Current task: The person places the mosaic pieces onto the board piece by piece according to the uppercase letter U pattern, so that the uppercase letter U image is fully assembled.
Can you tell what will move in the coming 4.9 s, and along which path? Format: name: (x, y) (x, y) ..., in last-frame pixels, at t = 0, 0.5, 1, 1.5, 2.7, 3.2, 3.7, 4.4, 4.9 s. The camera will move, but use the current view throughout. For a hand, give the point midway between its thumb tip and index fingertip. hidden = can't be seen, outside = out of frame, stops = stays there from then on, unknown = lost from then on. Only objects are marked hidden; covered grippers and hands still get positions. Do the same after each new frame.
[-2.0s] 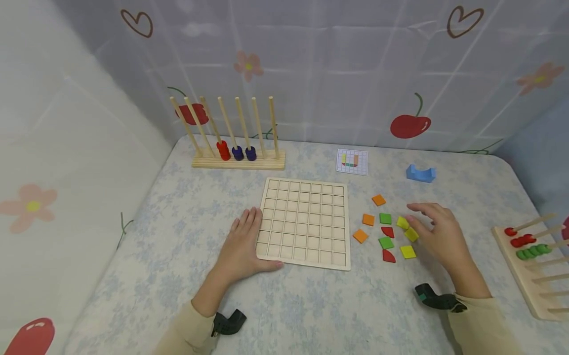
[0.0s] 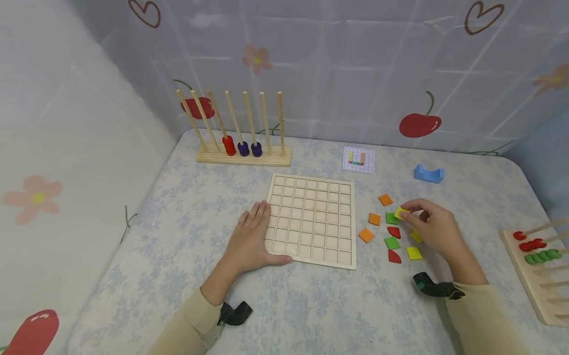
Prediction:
yellow square tile: (399, 213) (356, 196) (310, 190) (289, 189) stops
right hand: (403, 211) (359, 194) (313, 188) (292, 186) (301, 189) (356, 204) (410, 220) (420, 232) (420, 235)

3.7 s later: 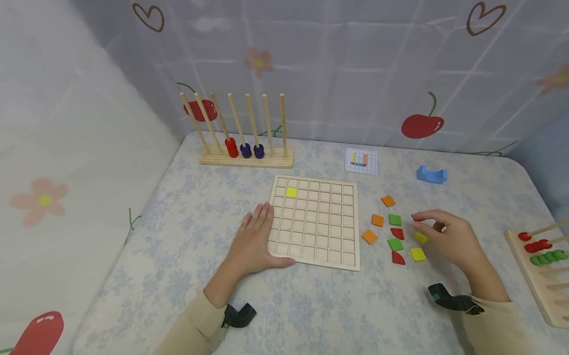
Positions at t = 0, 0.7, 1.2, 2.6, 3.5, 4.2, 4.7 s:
yellow square tile: (421, 238) (420, 237) (420, 236) (413, 226) (323, 203) (289, 201) (288, 201)
right hand: (413, 221) (423, 233) (424, 236) (413, 225) (325, 202) (291, 200) (290, 201)

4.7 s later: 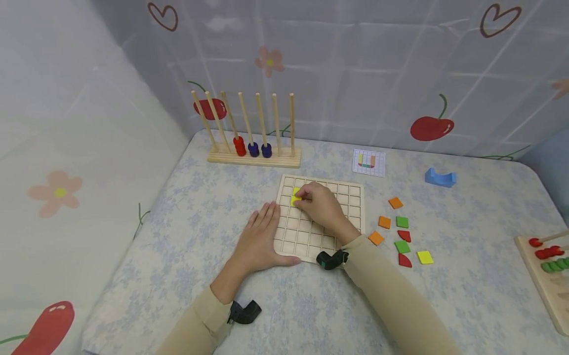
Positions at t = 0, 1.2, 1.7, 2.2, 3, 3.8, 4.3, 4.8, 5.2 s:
yellow square tile: (425, 257) (425, 257) (425, 257) (425, 257) (422, 258) (429, 256) (398, 232) (343, 214) (310, 209)
right hand: (297, 201) (356, 219) (411, 238) (425, 247) (425, 257) (427, 257) (397, 234) (343, 216) (310, 211)

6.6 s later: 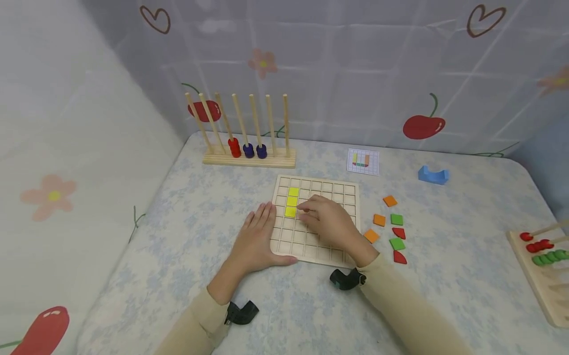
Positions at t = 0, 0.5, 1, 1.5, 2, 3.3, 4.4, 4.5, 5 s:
red quarter-circle tile: (399, 233) (399, 233) (399, 233) (397, 231) (400, 231) (355, 218) (288, 219) stops
right hand: (301, 213) (360, 221) (401, 230) (400, 233) (403, 234) (356, 221) (289, 222) stops

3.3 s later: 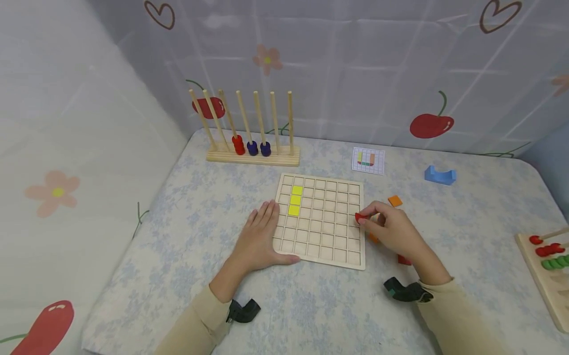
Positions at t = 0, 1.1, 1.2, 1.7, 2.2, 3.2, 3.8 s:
red quarter-circle tile: (359, 218) (291, 218) stops
right hand: (361, 221) (292, 221) (292, 221) (293, 223) (295, 223) (298, 223) (360, 218)

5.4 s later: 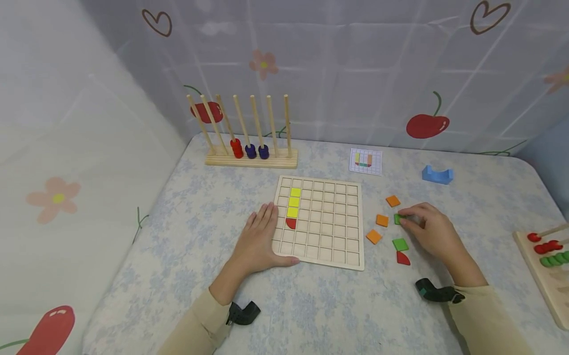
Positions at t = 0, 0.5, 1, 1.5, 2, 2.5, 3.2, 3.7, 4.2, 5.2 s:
green square tile: (397, 219) (400, 220) (376, 213) (324, 218) (303, 221) stops
right hand: (401, 219) (402, 221) (378, 214) (325, 218) (304, 222) (303, 224) (320, 226) (371, 229) (398, 237) (402, 243)

